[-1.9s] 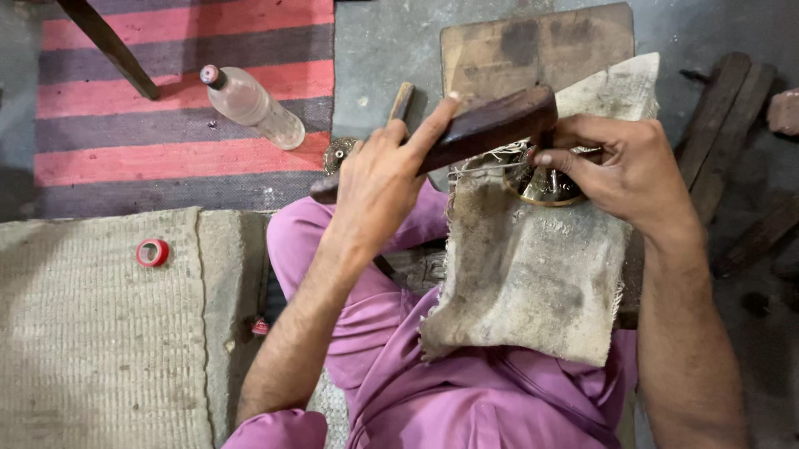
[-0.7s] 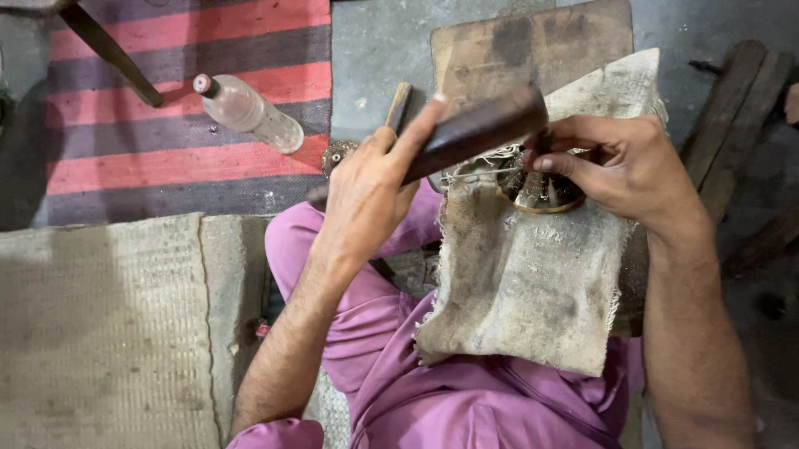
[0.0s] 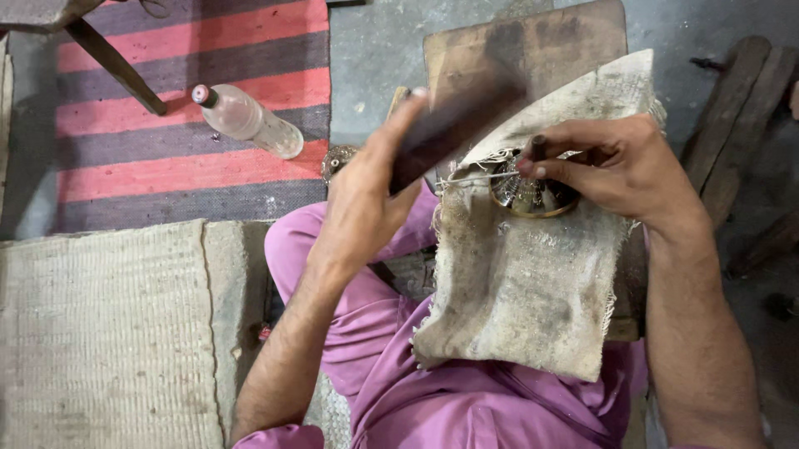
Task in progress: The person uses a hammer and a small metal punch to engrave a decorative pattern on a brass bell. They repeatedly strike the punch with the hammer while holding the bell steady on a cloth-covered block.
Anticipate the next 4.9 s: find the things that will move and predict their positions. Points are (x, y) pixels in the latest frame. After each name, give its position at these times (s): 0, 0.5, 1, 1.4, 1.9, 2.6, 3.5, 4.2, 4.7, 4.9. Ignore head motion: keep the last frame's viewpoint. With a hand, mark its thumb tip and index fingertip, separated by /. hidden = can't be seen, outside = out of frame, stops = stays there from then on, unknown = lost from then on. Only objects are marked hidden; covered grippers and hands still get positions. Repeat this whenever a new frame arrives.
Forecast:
dark wooden mallet stick: (427, 141) (428, 140) (434, 155) (438, 138) (439, 149) (439, 143) (426, 151) (386, 290) stops
small metal punch: (536, 153) (538, 153) (539, 153) (539, 151) (541, 152) (546, 149) (578, 117) (650, 90) (629, 124) (628, 122)
engraved brass bell: (534, 188) (534, 188) (534, 188) (534, 188) (534, 188) (534, 188) (534, 188) (534, 188) (545, 171) (539, 172)
left hand: (410, 181)/(434, 108) (416, 178)/(431, 108) (411, 181)/(433, 108) (414, 176)/(437, 103) (415, 172)/(439, 99) (414, 158)/(448, 90) (401, 194)/(413, 121) (497, 218)/(466, 150) (550, 209)/(542, 129) (531, 212)/(542, 133)
right hand: (541, 172)/(532, 151) (544, 172)/(535, 154) (544, 172)/(534, 150) (546, 171)/(536, 151) (547, 170)/(536, 151) (551, 169)/(537, 155) (575, 117)/(567, 115) (659, 70)/(642, 88) (622, 106)/(620, 111) (622, 103)/(621, 110)

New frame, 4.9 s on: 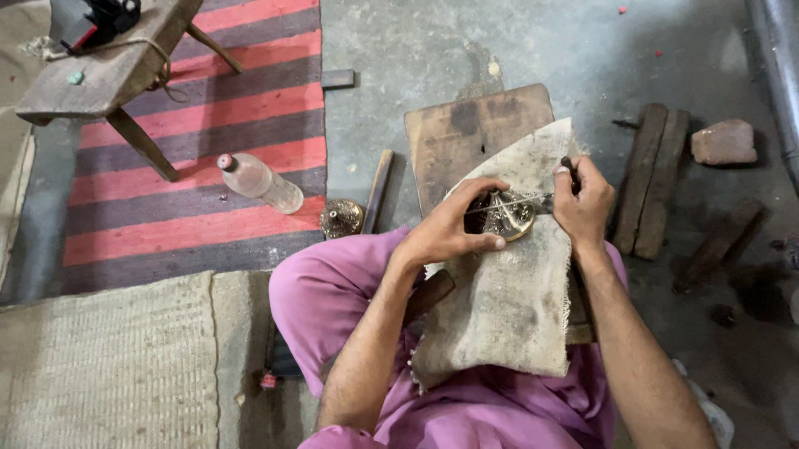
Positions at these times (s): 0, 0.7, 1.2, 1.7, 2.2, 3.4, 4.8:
dark wooden mallet stick: (415, 303) (415, 303) (396, 317) (400, 338) (394, 304) (415, 207) (408, 205)
small metal punch: (571, 173) (570, 170) (599, 190) (524, 214) (517, 215) (516, 208) (506, 211)
left hand: (502, 250)/(503, 185) (512, 247)/(503, 183) (447, 276)/(433, 243) (413, 358)/(409, 328) (423, 323)/(402, 289) (432, 244)/(421, 171) (427, 242)/(413, 171)
right hand: (563, 159)/(563, 165) (560, 151)/(560, 153) (599, 188)/(594, 179) (520, 226)/(516, 203) (514, 221)/(509, 198) (518, 217)/(513, 195) (510, 217)/(504, 202)

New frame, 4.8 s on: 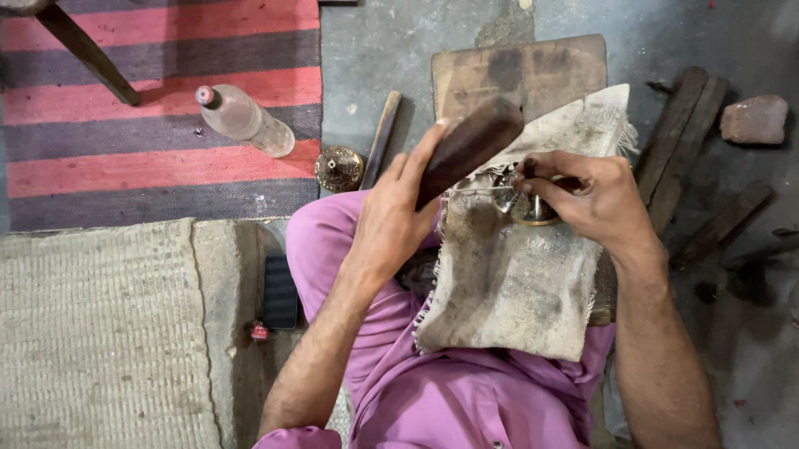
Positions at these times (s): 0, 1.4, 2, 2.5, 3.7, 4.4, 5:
dark wooden mallet stick: (439, 172) (444, 176) (457, 171) (459, 178) (472, 164) (489, 160) (413, 271)
small metal punch: (527, 175) (524, 172) (521, 175) (516, 176) (510, 176) (509, 175) (617, 175)
left hand: (439, 203)/(437, 123) (416, 187)/(444, 130) (431, 203)/(439, 130) (426, 203)/(439, 136) (426, 201)/(421, 131) (422, 193)/(424, 127) (415, 292)/(422, 242)
right hand: (530, 182)/(526, 165) (532, 185)/(522, 165) (528, 188)/(518, 170) (524, 189)/(516, 173) (521, 188)/(509, 178) (518, 188)/(506, 175) (620, 171)/(621, 165)

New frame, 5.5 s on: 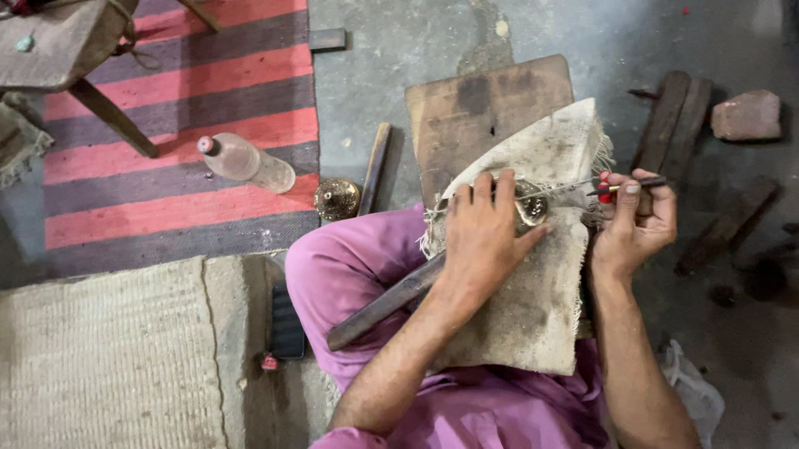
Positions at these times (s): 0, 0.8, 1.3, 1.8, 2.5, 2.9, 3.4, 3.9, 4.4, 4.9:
dark wooden mallet stick: (406, 293) (406, 293) (395, 296) (397, 265) (387, 237) (384, 205) (384, 203) (393, 203) stops
small metal punch: (628, 186) (634, 177) (518, 187) (518, 185) (515, 180) (515, 176) (512, 176) stops
left hand: (543, 233)/(508, 175) (525, 244)/(523, 168) (430, 308)/(412, 257) (430, 284)/(412, 255) (425, 254)/(409, 213) (421, 217)/(409, 145) (391, 198)/(424, 147) (394, 207)/(420, 151) (399, 211)/(418, 157) (392, 216)/(413, 159)
right hand: (631, 181)/(635, 174) (637, 165)/(643, 159) (511, 199)/(510, 178) (514, 194)/(515, 170) (515, 189)/(512, 165) (517, 184)/(514, 161) (512, 189)/(511, 166) (511, 188)/(511, 167) (509, 190)/(509, 168) (512, 191)/(507, 174)

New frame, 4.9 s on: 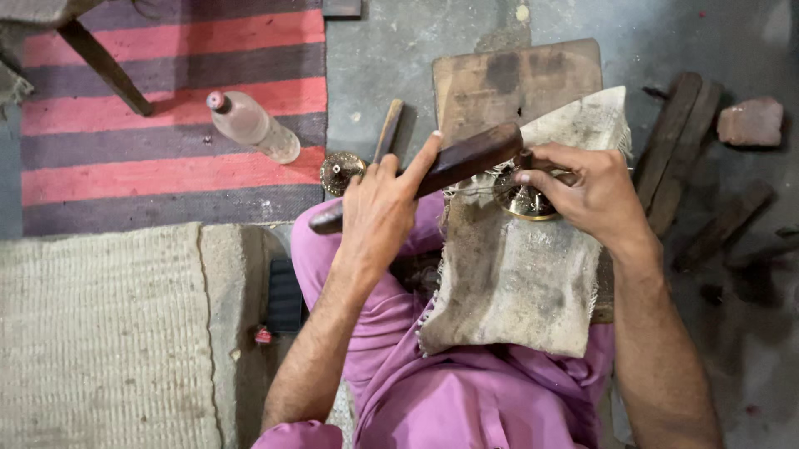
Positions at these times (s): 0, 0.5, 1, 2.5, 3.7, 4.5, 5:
dark wooden mallet stick: (427, 175) (430, 175) (431, 177) (427, 172) (430, 170) (445, 163) (445, 156)
small metal punch: (523, 165) (521, 167) (519, 167) (510, 166) (507, 172) (512, 167) (513, 168)
left hand: (402, 194)/(430, 135) (410, 200)/(428, 139) (411, 202)/(429, 139) (399, 199)/(422, 133) (400, 181)/(427, 128) (414, 195)/(430, 122) (412, 189)/(427, 115)
right hand: (526, 176)/(522, 158) (526, 175)/(519, 161) (523, 178)/(519, 164) (515, 182)/(505, 164) stops

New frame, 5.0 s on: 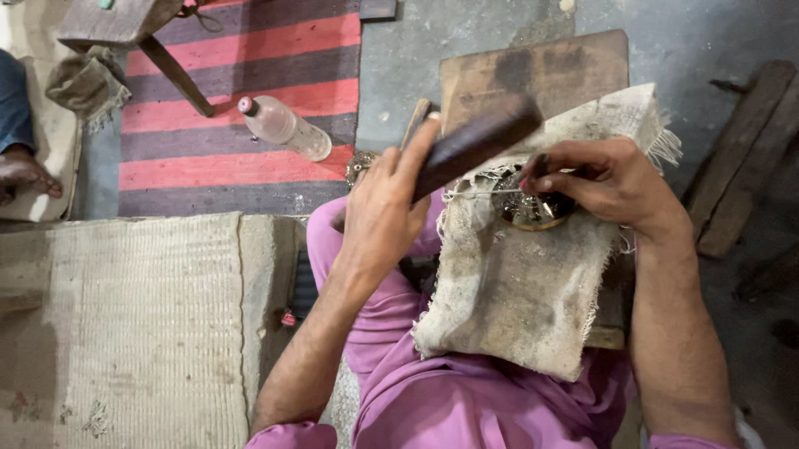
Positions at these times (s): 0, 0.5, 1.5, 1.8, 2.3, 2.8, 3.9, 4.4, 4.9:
dark wooden mallet stick: (443, 160) (429, 178) (408, 279) (408, 279) (408, 279) (408, 279) (423, 213) (426, 174) (426, 170)
small metal punch: (536, 171) (548, 164) (645, 102) (647, 101) (642, 107) (609, 152) (561, 170) (558, 171) (554, 173)
engraved brass bell: (536, 202) (536, 202) (549, 190) (552, 190) (551, 195) (552, 200) stops
left hand: (424, 191)/(432, 118) (410, 201)/(430, 134) (576, 213)/(545, 138) (581, 222)/(540, 146) (564, 231)/(559, 153) (563, 239)/(537, 157) (450, 244)/(441, 193) (429, 188)/(465, 128) (433, 187)/(461, 126)
right hand: (543, 190)/(531, 172) (552, 172)/(548, 164) (647, 88)/(653, 81) (646, 88)/(653, 82) (644, 92)/(648, 85) (604, 157)/(605, 138) (556, 180)/(558, 158) stops

